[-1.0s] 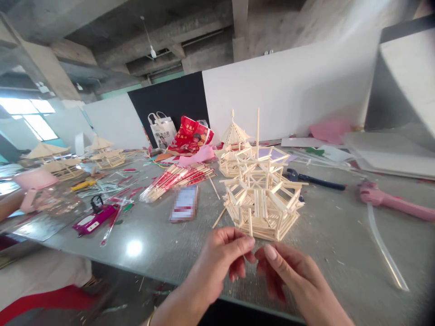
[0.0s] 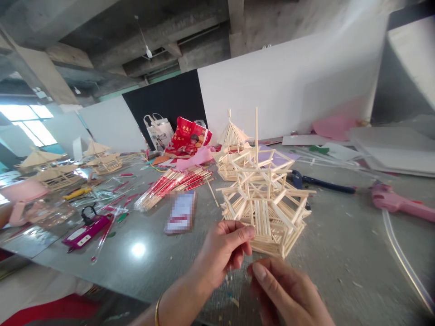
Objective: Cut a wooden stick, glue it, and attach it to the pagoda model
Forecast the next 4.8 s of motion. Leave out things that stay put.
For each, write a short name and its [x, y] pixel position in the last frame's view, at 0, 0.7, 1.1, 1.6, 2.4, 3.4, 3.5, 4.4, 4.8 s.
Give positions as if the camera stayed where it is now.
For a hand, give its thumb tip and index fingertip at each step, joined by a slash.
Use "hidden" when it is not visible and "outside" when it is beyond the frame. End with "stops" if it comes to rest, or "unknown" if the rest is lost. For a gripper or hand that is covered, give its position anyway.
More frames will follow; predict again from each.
short wooden stick: [250, 220] [252, 222] [253, 221] [251, 221] [252, 221] [253, 221] [253, 221] [250, 243] [247, 265]
left hand: [253, 227]/[250, 244] [254, 227]/[245, 245] [254, 226]/[245, 246] [253, 226]/[246, 248] [251, 225]/[246, 250] [252, 227]/[245, 250] [253, 228]/[244, 250] [246, 254]/[247, 273] [248, 280]/[251, 303]
right hand: [254, 264]/[254, 293] [255, 241]/[250, 260] [258, 241]/[252, 263] [255, 237]/[249, 260] [254, 236]/[249, 258] [256, 238]/[250, 259] [259, 240]/[252, 261] [258, 271]/[250, 284] [258, 299]/outside

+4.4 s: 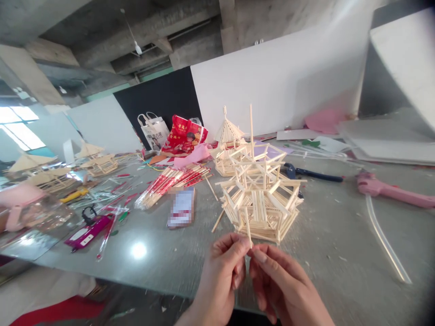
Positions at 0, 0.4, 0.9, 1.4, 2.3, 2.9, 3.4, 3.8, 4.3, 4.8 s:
short wooden stick: [248, 229] [246, 247] [246, 235] [247, 211] [250, 209] [249, 208] [251, 210] [248, 225] [263, 273] [260, 279]
left hand: [245, 239]/[247, 255] [247, 260]/[250, 279] [249, 245]/[244, 263] [248, 220]/[241, 238] [251, 216]/[242, 234] [251, 216]/[245, 231] [249, 218]/[249, 228] [243, 237]/[246, 249] [248, 283]/[252, 292] [253, 291]/[254, 316]
right hand: [256, 251]/[249, 264] [257, 273]/[257, 302] [259, 269]/[253, 283] [256, 244]/[250, 253] [253, 228]/[248, 243] [254, 226]/[253, 243] [255, 227]/[254, 244] [251, 245]/[250, 271] [256, 292]/[255, 316] [289, 301]/[283, 263]

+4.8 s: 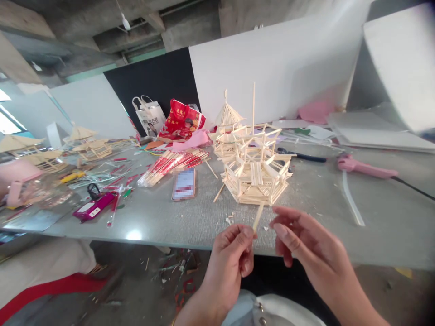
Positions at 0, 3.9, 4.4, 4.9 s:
short wooden stick: [257, 222] [234, 216] stops
dark blue cutting pliers: [300, 156] hidden hidden [271, 244]
left hand: [252, 230]/[252, 245] [233, 218]/[229, 219] [233, 217]/[229, 220] [232, 221]/[225, 225]

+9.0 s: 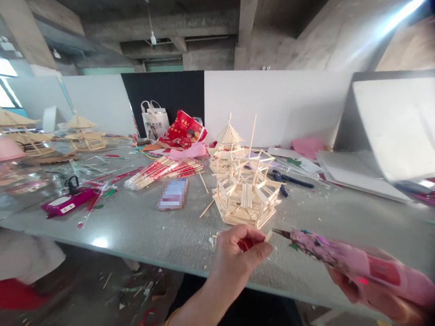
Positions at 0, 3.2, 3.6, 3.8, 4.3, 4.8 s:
short wooden stick: [266, 239] [242, 205] [232, 211] [234, 205] [235, 198] [238, 192]
left hand: [272, 246]/[266, 245] [249, 201]/[242, 209] [240, 211]/[233, 223] [229, 205]/[227, 215] [227, 196]/[226, 185] [238, 196]/[239, 177]

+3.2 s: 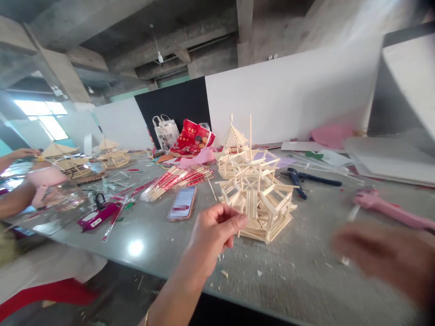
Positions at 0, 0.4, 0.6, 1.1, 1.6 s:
short wooden stick: [241, 218] [233, 224] [235, 218] [237, 209] [241, 201]
left hand: [248, 214]/[242, 223] [239, 225]/[234, 238] [227, 219]/[228, 229] [227, 207]/[227, 195] [239, 207]/[240, 185]
right hand: [337, 236]/[339, 236] [234, 249]/[234, 250] [232, 230]/[232, 252] [235, 216]/[238, 239] [240, 217]/[242, 242]

